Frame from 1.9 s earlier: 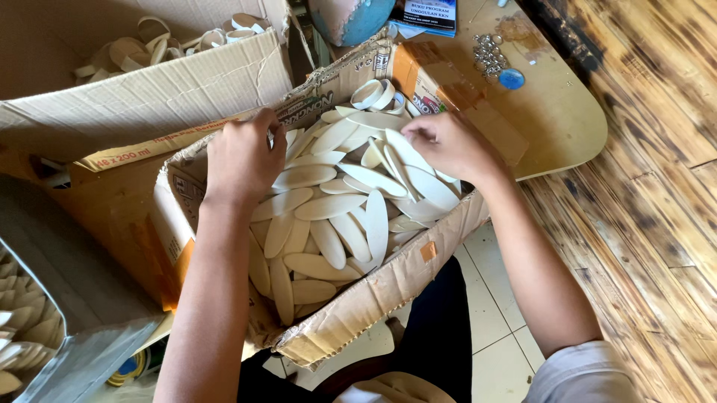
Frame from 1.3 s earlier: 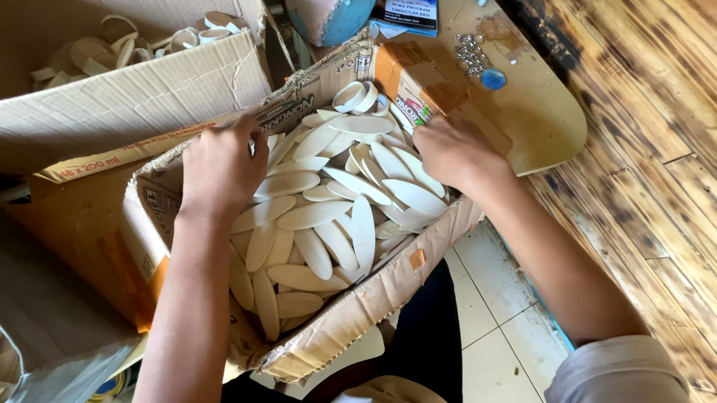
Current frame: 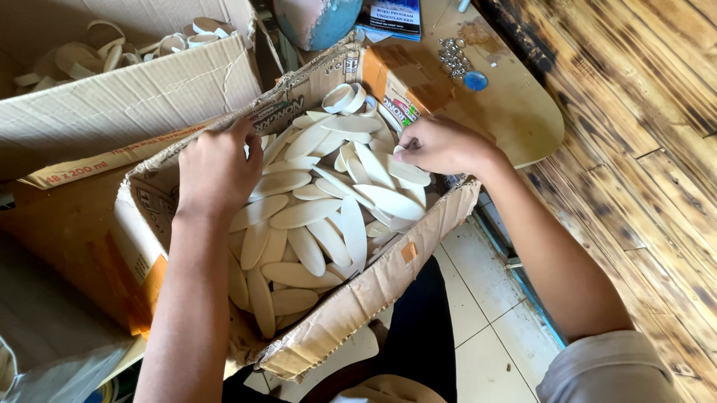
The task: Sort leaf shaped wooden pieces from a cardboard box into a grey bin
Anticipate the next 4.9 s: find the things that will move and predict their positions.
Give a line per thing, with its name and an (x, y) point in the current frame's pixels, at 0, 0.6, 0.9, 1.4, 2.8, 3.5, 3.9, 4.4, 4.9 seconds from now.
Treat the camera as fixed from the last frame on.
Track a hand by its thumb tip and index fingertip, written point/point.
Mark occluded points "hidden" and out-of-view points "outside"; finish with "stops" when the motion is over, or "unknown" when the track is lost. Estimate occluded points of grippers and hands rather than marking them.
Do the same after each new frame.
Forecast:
printed cardboard box with orange tape: (305, 208) (300, 208) (302, 207) (317, 215) (320, 214) (316, 210) (313, 210) (304, 216) (312, 219)
pale leaf-shaped wooden piece: hidden hidden hidden hidden hidden (279, 167) (296, 163) (339, 158) (311, 180)
left hand: (255, 144)/(246, 145) (253, 144)/(244, 145) (252, 142)/(244, 143) (243, 144)/(239, 144) (182, 173)/(174, 182) (183, 173)/(174, 182) stops
right hand: (405, 152)/(410, 159) (367, 165)/(371, 173) (395, 160)/(394, 164) (398, 176)/(390, 170) (275, 257)/(246, 245) (285, 155)/(279, 141) (295, 145)/(277, 109) (344, 85)/(266, 106) (305, 153)/(299, 140)

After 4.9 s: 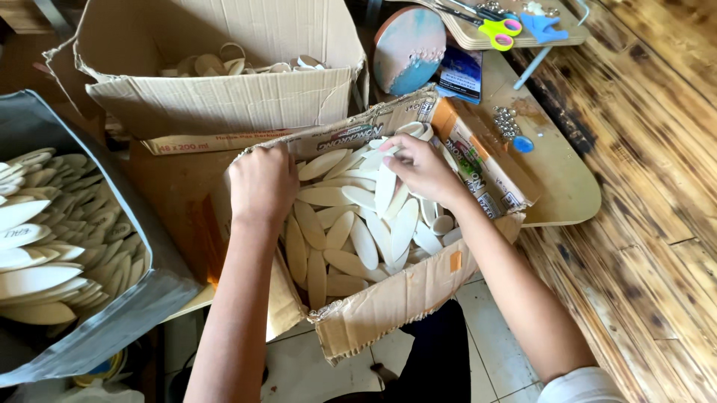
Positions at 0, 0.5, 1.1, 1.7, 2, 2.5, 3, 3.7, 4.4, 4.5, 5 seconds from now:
pale leaf-shaped wooden piece: hidden hidden hidden (343, 161) (349, 152) (348, 172) (358, 181) stops
right hand: (388, 163)/(384, 152) (352, 197)/(340, 178) (334, 227)/(331, 216) (371, 164)/(365, 172) (374, 154)/(366, 163) (372, 166)/(363, 170) (377, 171)/(370, 154) (456, 175)/(460, 162) (459, 184)/(456, 186) (455, 187)/(456, 188) (450, 187)/(450, 192)

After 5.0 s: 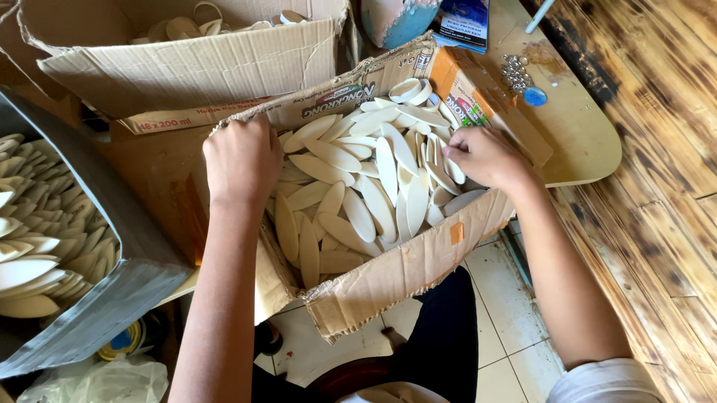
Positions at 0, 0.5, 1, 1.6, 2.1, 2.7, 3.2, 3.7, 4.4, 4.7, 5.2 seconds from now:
bunch of leaf-shaped wooden pieces: hidden (438, 166) (439, 160) (381, 137) (373, 143) (394, 130) (426, 136) hidden hidden hidden hidden
left hand: (268, 138)/(258, 141) (268, 139)/(257, 141) (267, 138)/(256, 141) (267, 138)/(256, 142) (267, 139)/(257, 144) (268, 138)/(257, 143) (274, 142)/(263, 144) (298, 102)/(293, 109) (320, 58)/(313, 64) stops
right hand: (447, 151)/(448, 156) (429, 154)/(448, 163) (433, 153)/(455, 165) (382, 123)/(384, 131) (375, 130)/(382, 137) (393, 116)/(393, 129) (443, 119)/(439, 130) (398, 117)/(387, 101) (395, 152)/(378, 146) (388, 164)/(375, 168) (338, 151)/(353, 149)

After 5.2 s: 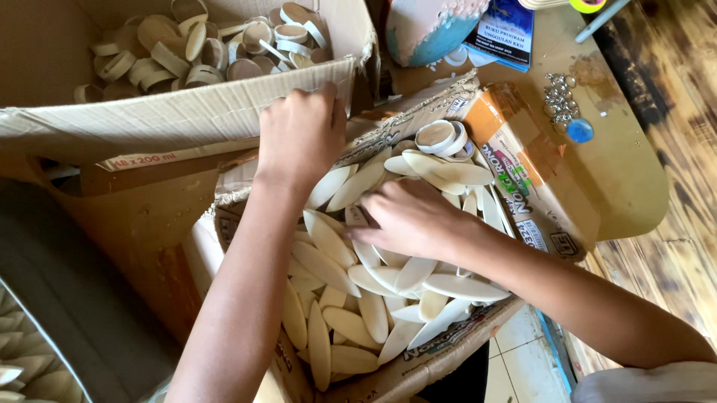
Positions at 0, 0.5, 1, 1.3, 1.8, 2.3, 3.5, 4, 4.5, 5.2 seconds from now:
leaf-shaped wooden piece marked BALI: hidden hidden hidden hidden (374, 233) (334, 269) stops
pale leaf-shaped wooden piece: hidden hidden hidden hidden hidden hidden hidden hidden (378, 172) (349, 244)
left hand: (339, 110)/(328, 112) (336, 109)/(325, 113) (336, 111)/(324, 115) (330, 102)/(320, 117) (334, 103)/(322, 119) (333, 105)/(320, 116) (335, 109)/(319, 116) (334, 104)/(318, 120) (334, 103)/(319, 117) (325, 100)/(319, 121)
right hand: (356, 235)/(373, 222) (378, 213)/(378, 225) (352, 225)/(341, 230) (364, 242)/(369, 239) (416, 239)/(415, 233) (369, 269)/(372, 268) (403, 175)/(406, 174) (402, 219)/(381, 177) (392, 174)/(395, 172) (372, 257)/(367, 255)

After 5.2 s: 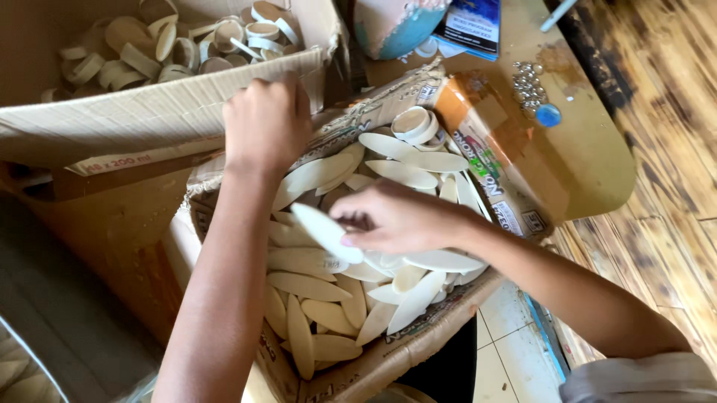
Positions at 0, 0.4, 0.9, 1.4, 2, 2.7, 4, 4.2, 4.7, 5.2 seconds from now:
pale leaf-shaped wooden piece: hidden hidden hidden (376, 170) (390, 152) (350, 214) (350, 214) (350, 214) (350, 214) hidden
small stack of leaf-shaped wooden pieces: hidden hidden hidden hidden hidden hidden (454, 195) (456, 197) (390, 208) (342, 205)
left hand: (294, 91)/(290, 113) (274, 107)/(263, 116) (267, 113)/(258, 131) (268, 114)/(259, 133) (269, 116)/(259, 135) stops
right hand: (346, 241)/(341, 239) (374, 203)/(366, 199) (377, 199)/(377, 173) (385, 178)/(394, 180) (396, 154)/(395, 159) (411, 185)/(413, 197) (453, 181)/(485, 206) (459, 182)/(492, 204) (412, 199)/(444, 217) (378, 196)/(387, 214)

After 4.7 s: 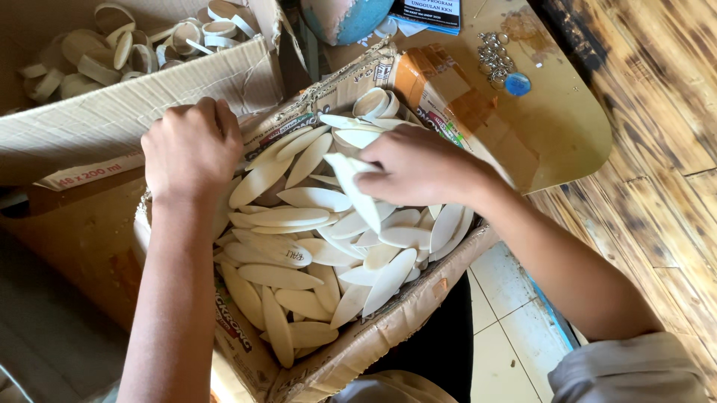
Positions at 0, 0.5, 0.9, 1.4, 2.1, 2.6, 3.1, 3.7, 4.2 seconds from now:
small stack of leaf-shaped wooden pieces: (355, 190) (307, 192) stops
pale leaf-shaped wooden piece: hidden hidden hidden hidden hidden (377, 182) (400, 177) (383, 211) (374, 208)
right hand: (365, 176)/(397, 190) (328, 175)/(342, 193) (399, 188)/(409, 183) (405, 161)/(411, 164) (391, 189)/(401, 192) (392, 186)/(392, 196) (437, 183)/(430, 182) (434, 204)/(431, 209) (420, 208)/(417, 204)

